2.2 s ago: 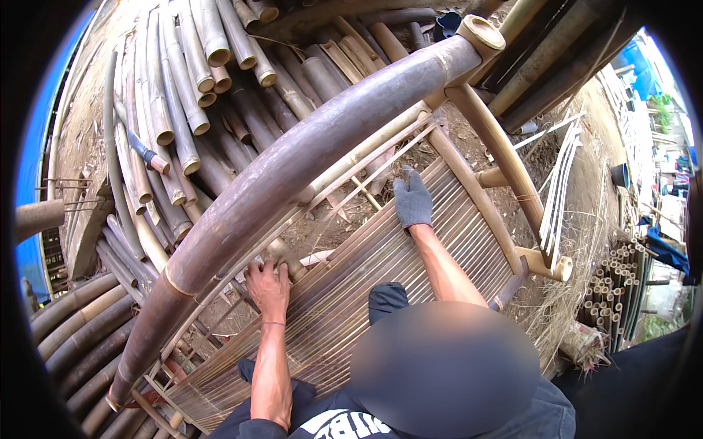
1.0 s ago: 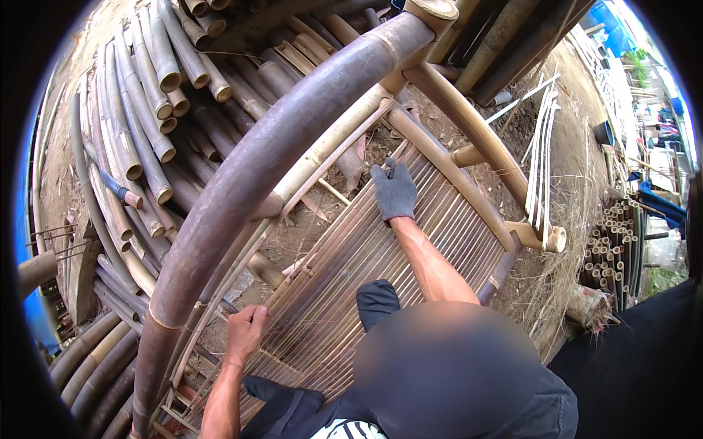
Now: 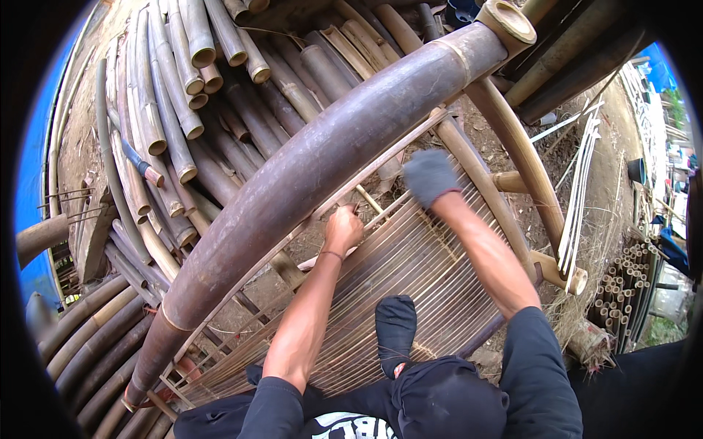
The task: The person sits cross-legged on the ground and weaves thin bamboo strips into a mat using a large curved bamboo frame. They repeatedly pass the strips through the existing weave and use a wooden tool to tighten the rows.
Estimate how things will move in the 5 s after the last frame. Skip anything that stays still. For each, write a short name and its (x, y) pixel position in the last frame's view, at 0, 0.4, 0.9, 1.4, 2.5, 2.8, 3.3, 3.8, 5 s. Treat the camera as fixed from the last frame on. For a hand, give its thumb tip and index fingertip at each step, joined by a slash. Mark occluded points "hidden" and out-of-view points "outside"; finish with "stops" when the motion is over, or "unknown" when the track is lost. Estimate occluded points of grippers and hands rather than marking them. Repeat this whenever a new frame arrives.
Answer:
thin copper-colored binding string: (357, 211) (372, 215) (500, 212) hidden (410, 218) (387, 239) hidden hidden hidden
left hand: (354, 217)/(355, 209) (366, 214)/(368, 217) (363, 214)/(358, 208) (382, 212)/(378, 216) (382, 221)/(381, 222) (383, 221)/(383, 220) (343, 290)/(344, 274) (316, 324)/(313, 320) (276, 307)/(278, 297)
right hand: (413, 168)/(417, 173) (391, 197)/(390, 188) (648, 219)/(641, 213) (534, 190)/(540, 166) (411, 215)/(423, 218) (396, 238)/(403, 242) (495, 211)/(487, 221) (454, 307)/(465, 292) (278, 304)/(285, 296)

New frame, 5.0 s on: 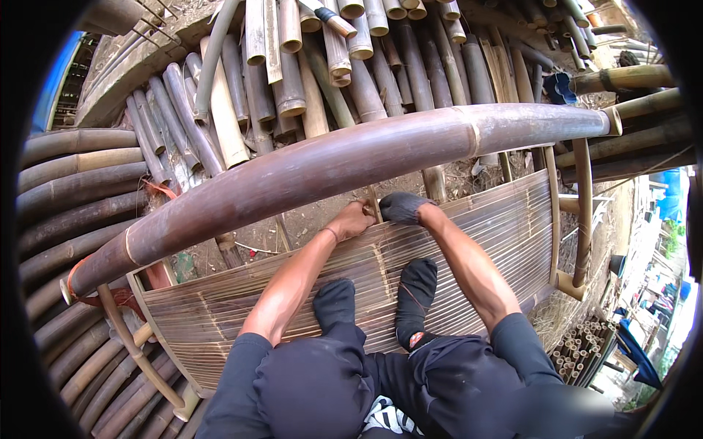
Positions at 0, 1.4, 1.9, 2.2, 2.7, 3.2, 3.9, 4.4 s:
thin copper-colored binding string: (375, 209) (393, 227) (394, 206) (377, 247) hidden hidden hidden hidden
left hand: (371, 219)/(370, 211) (375, 225)/(370, 224) (376, 225)/(370, 234) (376, 224)/(372, 234) (306, 238)/(309, 228) (297, 272)/(301, 264) (258, 224)/(259, 216) (292, 234)/(294, 231)
right hand: (380, 215)/(380, 212) (399, 231)/(409, 227) (421, 194)/(418, 211) (386, 254)/(393, 264) (472, 216)/(465, 222) (443, 234)/(443, 220) (430, 186)/(437, 183) (304, 234)/(306, 230)

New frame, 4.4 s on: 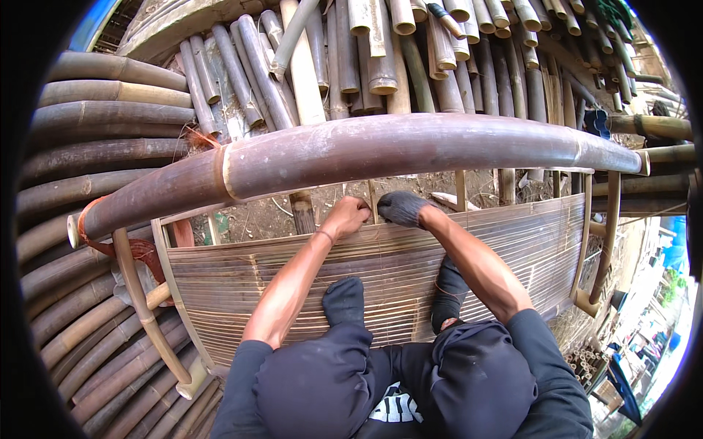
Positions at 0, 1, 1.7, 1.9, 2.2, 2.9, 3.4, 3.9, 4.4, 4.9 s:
thin copper-colored binding string: (372, 209) hidden (386, 239) (389, 226) (398, 228) hidden hidden hidden hidden hidden
left hand: (368, 212)/(367, 210) (371, 225)/(364, 232) (372, 227)/(370, 226) (372, 227)/(370, 227) (373, 227)/(371, 229) (353, 224)/(351, 214) (256, 287)/(259, 274) (295, 265)/(292, 263) (233, 244)/(228, 240) (225, 232)/(233, 228)
right hand: (381, 214)/(379, 210) (556, 350)/(560, 346) (389, 245)/(398, 251) (408, 218)/(405, 226) (407, 223)/(415, 232) (521, 248)/(513, 251) (451, 274)/(450, 265) (355, 252)/(356, 239) (335, 244)/(342, 244) (281, 213)/(287, 213)

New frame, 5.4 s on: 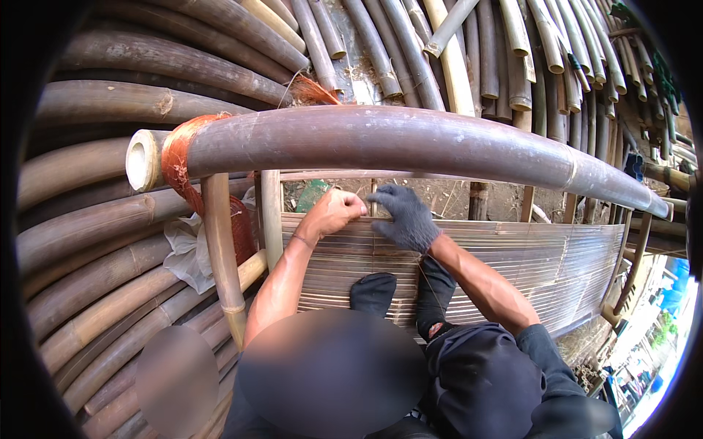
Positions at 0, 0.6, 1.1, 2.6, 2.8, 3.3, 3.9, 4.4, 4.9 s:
thin copper-colored binding string: (369, 209) (424, 247) (437, 274) (386, 221) (434, 254) (471, 252) (482, 277) (448, 254) (384, 211)
left hand: (367, 211)/(362, 216) (366, 208)/(362, 213) (364, 206)/(362, 212) (382, 214)/(381, 217) (374, 208)/(374, 213) (369, 205)/(370, 196) (364, 215)/(361, 210) (367, 217)/(359, 219) (366, 216)/(365, 205)
right hand: (378, 220)/(373, 201) (451, 260)/(454, 257) (453, 305)/(451, 294) (381, 244)/(386, 222) (463, 291)/(467, 283) (513, 289)/(503, 295) (617, 383)/(612, 395) (504, 259)/(508, 241) (400, 214)/(400, 207)

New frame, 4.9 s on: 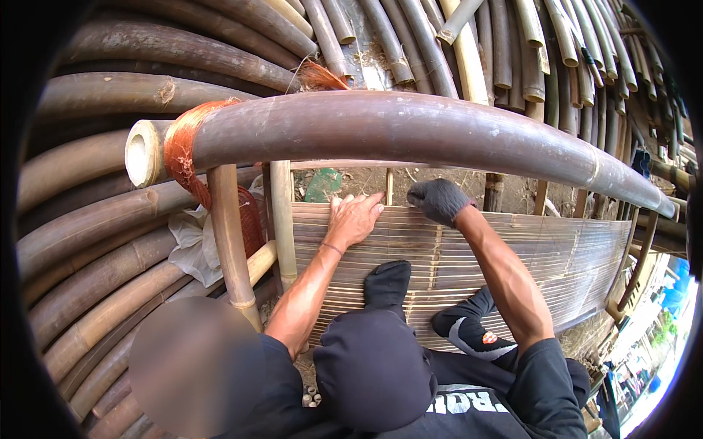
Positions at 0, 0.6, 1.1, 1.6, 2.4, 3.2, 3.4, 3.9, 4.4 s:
long thin bamboo slat: hidden hidden hidden (521, 186) (549, 207) (544, 210) (542, 210) (543, 215) (526, 199)
thin copper-colored binding string: (398, 201) (396, 232) hidden hidden hidden hidden hidden hidden hidden
left hand: (380, 206)/(378, 195) (383, 207)/(380, 200) (378, 198)/(374, 181) (364, 193)/(365, 184) (423, 201)/(400, 202) (425, 200)/(401, 201) (424, 200)/(401, 201) (420, 204)/(399, 205) (424, 199)/(420, 187)
right hand: (415, 204)/(414, 197) (399, 242)/(408, 251) (452, 227)/(449, 240) (531, 186)/(523, 192) (589, 204)/(591, 212) (591, 208)/(601, 221) (587, 208)/(592, 217) (586, 213)/(592, 222) (570, 208)/(573, 211)

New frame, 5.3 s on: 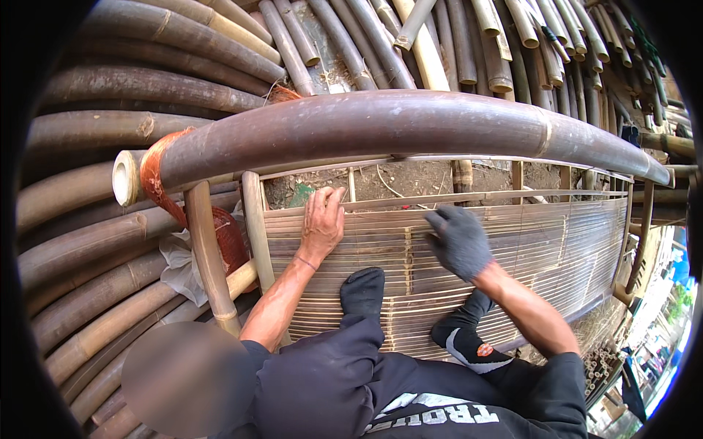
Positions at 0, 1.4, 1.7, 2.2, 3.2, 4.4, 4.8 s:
thin copper-colored binding string: hidden (353, 202) (347, 203) (415, 203) (441, 252) (368, 186) (359, 230)
left hand: (341, 208)/(341, 191) (340, 199)/(343, 193) (339, 199)/(339, 200) (336, 205)/(336, 207) (346, 208)/(342, 210) (350, 211)/(348, 211) (351, 207)/(347, 214)
right hand: (431, 236)/(432, 217) (360, 208)/(361, 206) (373, 206)/(378, 179) (482, 195)/(504, 177) (595, 341)/(597, 338) (395, 202)/(393, 200) (357, 240)/(371, 253)

